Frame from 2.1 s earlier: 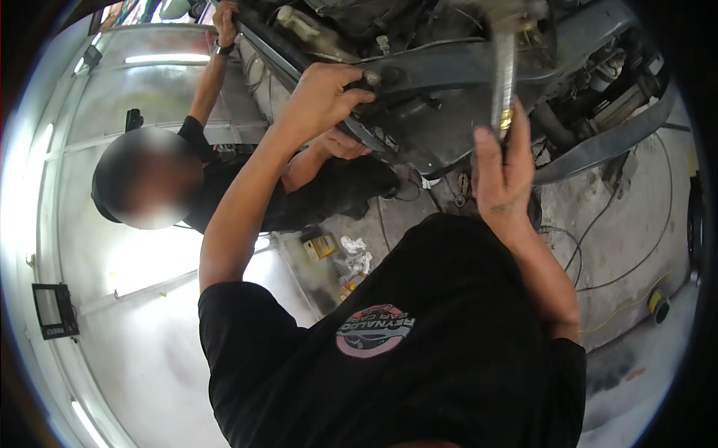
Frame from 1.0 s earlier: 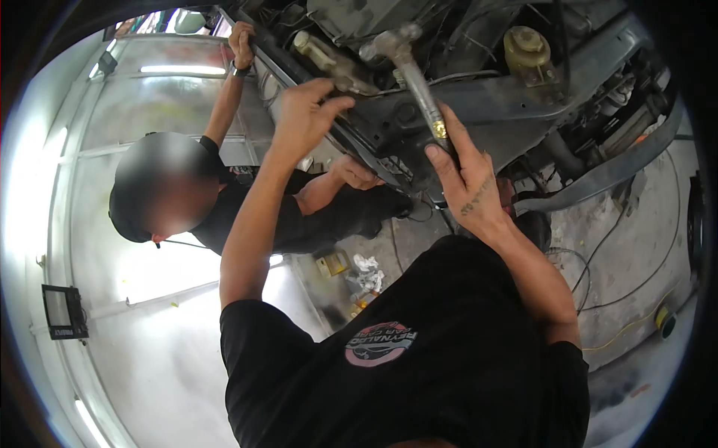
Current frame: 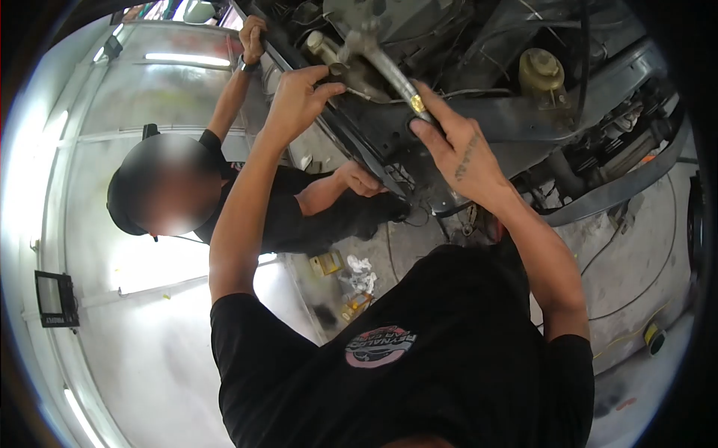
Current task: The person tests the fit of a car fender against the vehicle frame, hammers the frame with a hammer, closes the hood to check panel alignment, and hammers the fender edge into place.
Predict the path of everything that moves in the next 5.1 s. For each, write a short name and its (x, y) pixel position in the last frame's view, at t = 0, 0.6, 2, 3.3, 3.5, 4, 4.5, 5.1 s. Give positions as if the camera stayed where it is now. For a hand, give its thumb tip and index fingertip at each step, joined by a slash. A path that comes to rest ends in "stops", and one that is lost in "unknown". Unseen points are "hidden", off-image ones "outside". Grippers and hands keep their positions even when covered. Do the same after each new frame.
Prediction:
metal hammer: (395, 78) (378, 56) (404, 76) outside (378, 51) (395, 24) (492, 16) (452, 23)
short metal punch: (335, 71) (326, 58) (344, 66) (335, 47) (330, 53) (332, 52) (342, 66) (353, 67)
left hand: (342, 84)/(326, 81) (332, 70)/(318, 67) (351, 80)/(345, 72) (339, 56)/(330, 55) (335, 59)/(325, 58) (337, 58)/(328, 54) (346, 75)/(337, 70) (358, 76)/(343, 73)
right hand: (419, 119)/(424, 79) (405, 89)/(414, 50) (430, 114)/(435, 78) (450, 42)/(451, 5) (403, 76)/(404, 37) (422, 59)/(420, 20) (457, 57)/(464, 14) (458, 68)/(461, 18)

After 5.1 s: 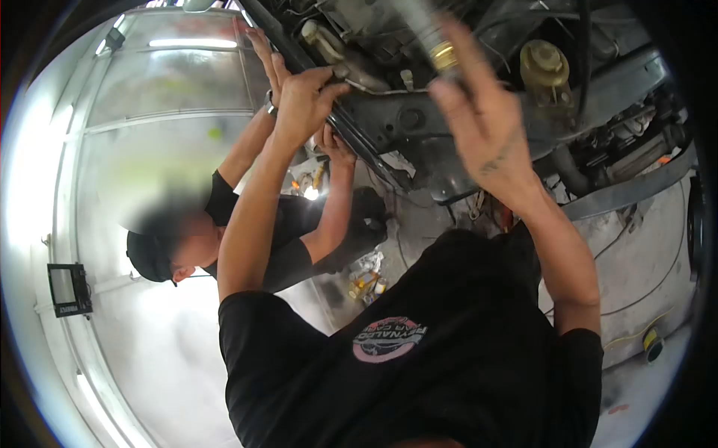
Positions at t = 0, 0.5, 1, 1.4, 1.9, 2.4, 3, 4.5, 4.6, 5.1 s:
metal hammer: (432, 36) (408, 95) (433, 81) (519, 83) (481, 139) (481, 142) (568, 167) (442, 192) (439, 183) (415, 176)
short metal punch: (339, 73) (349, 81) (357, 89) (376, 113) (383, 120) (397, 127) (382, 122) (383, 212) (372, 201) (367, 191)
dark gray car fender: (339, 121) (339, 121) (339, 121) (339, 121) (339, 121) (339, 121) (339, 121) (319, 107) (310, 109) (325, 119)
left hand: (344, 82)/(329, 78) (352, 95)/(345, 84) (359, 104)/(344, 96) (377, 127)/(364, 113) (383, 138)/(371, 125) (399, 145)/(386, 132) (385, 140)/(371, 124) (376, 193)/(390, 194) (366, 187)/(383, 188) (375, 176)/(383, 187)
right hand: (438, 89)/(443, 30) (436, 136)/(435, 90) (439, 148)/(441, 100) (494, 162)/(517, 102) (470, 200)/(488, 150) (470, 208)/(482, 159) (498, 213)/(525, 164) (451, 218)/(456, 189) (442, 209)/(446, 181) (423, 204)/(429, 174)

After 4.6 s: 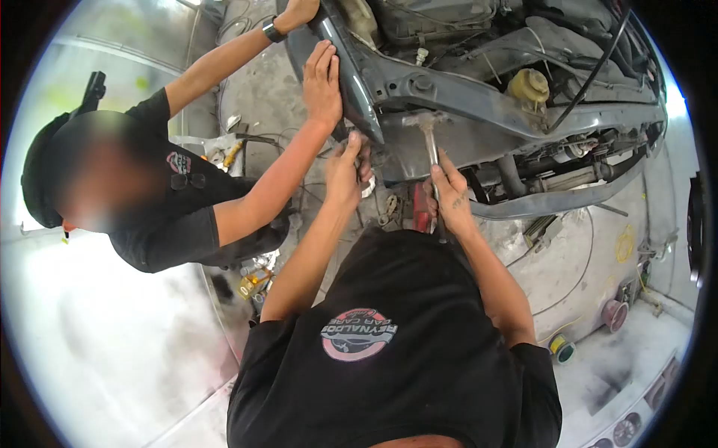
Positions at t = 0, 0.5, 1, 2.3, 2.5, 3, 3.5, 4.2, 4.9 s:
metal hammer: (431, 146) (411, 133) (444, 132) (388, 107) (397, 105) (393, 105) (444, 149) (432, 130) (410, 127)
short metal punch: (352, 151) (349, 140) (346, 129) (344, 126) (345, 126) stops
dark gray car fender: (331, 39) (341, 55) (345, 62) (306, 45) (308, 38) (320, 33) (322, 29) (314, 20) (319, 14)
left hand: (355, 132)/(365, 142) (367, 125)/(365, 141) (365, 116)/(364, 125) (365, 113)/(364, 127) (363, 110)/(365, 124) (368, 106)/(369, 122) (368, 105)/(374, 118) (364, 111)/(369, 128) (366, 113)/(369, 132)
right hand: (433, 167)/(432, 147) (416, 159)/(421, 136) (437, 158)/(452, 143) (403, 128)/(408, 101) (408, 131)/(413, 106) (404, 134)/(410, 105) (446, 166)/(452, 148) (434, 151)/(439, 135) (422, 148)/(426, 132)

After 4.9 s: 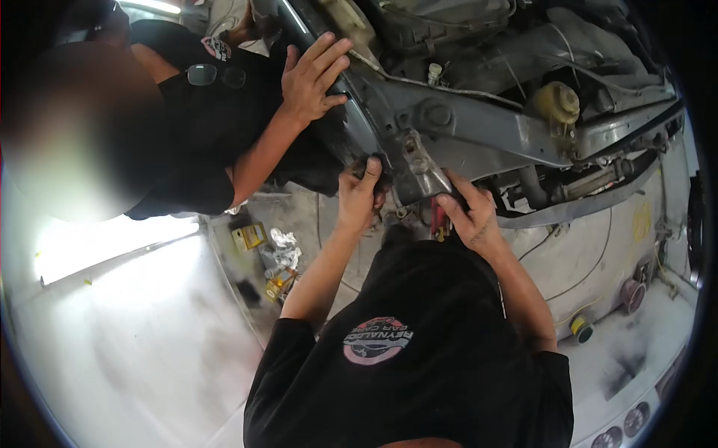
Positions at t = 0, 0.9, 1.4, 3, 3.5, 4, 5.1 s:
metal hammer: (426, 168) (512, 134) (509, 130) (454, 155) hidden hidden hidden
dark gray car fender: (301, 34) (288, 47) (293, 46) (312, 117) stops
left hand: (375, 155)/(381, 172) (376, 155)/(375, 176) (375, 155)/(370, 179) (380, 184)/(388, 154) unknown
right hand: (440, 196)/(445, 172) (487, 141)/(516, 131) (485, 141)/(515, 129) (436, 169)/(454, 161) unknown

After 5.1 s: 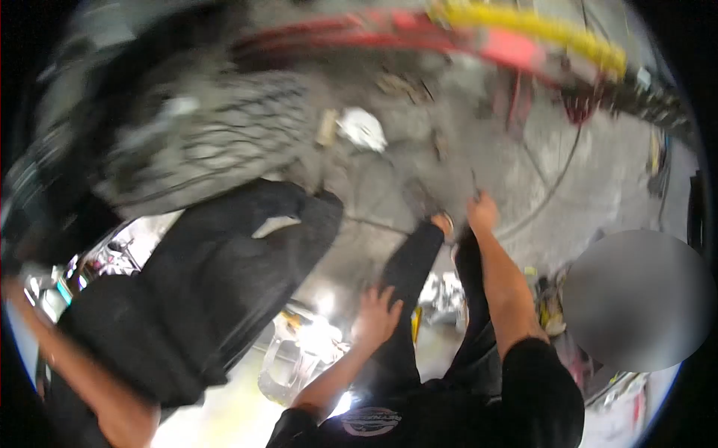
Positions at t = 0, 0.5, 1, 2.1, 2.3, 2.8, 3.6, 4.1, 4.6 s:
dark gray car fender: (67, 146) (67, 146) (39, 197) (37, 190) (38, 187) (35, 191) (35, 187) (34, 185) (33, 192)
left hand: (401, 303)/(392, 287) (63, 361)/(86, 282) unknown

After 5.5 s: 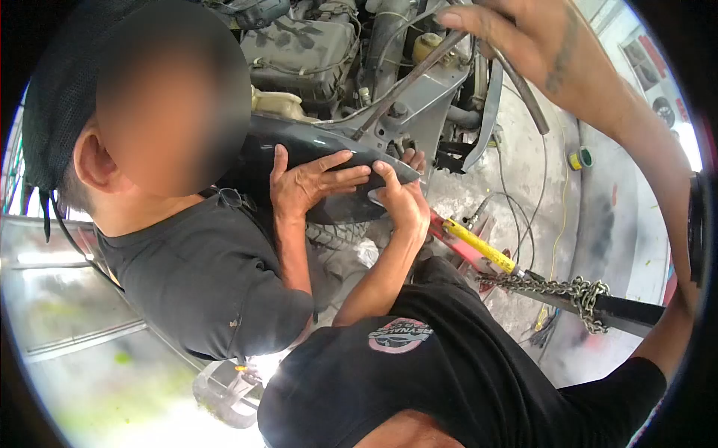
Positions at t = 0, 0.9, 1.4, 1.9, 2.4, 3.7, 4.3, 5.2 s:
T-handle socket wrench: (424, 65) (415, 66) (416, 66) (419, 70) (404, 63) (407, 74) (404, 82) (412, 87)
dark gray car fender: (289, 143) (293, 144) (295, 146) (298, 147) (298, 147) (300, 148) (288, 145) (306, 147)
right hand: (466, 12)/outside (468, 49)/(438, 6) (460, 18)/(484, 30) (489, 46)/(454, 16) (440, 1)/(441, 5) (459, 33)/(440, 20) (469, 50)/(456, 41) (439, 32)/(473, 28)

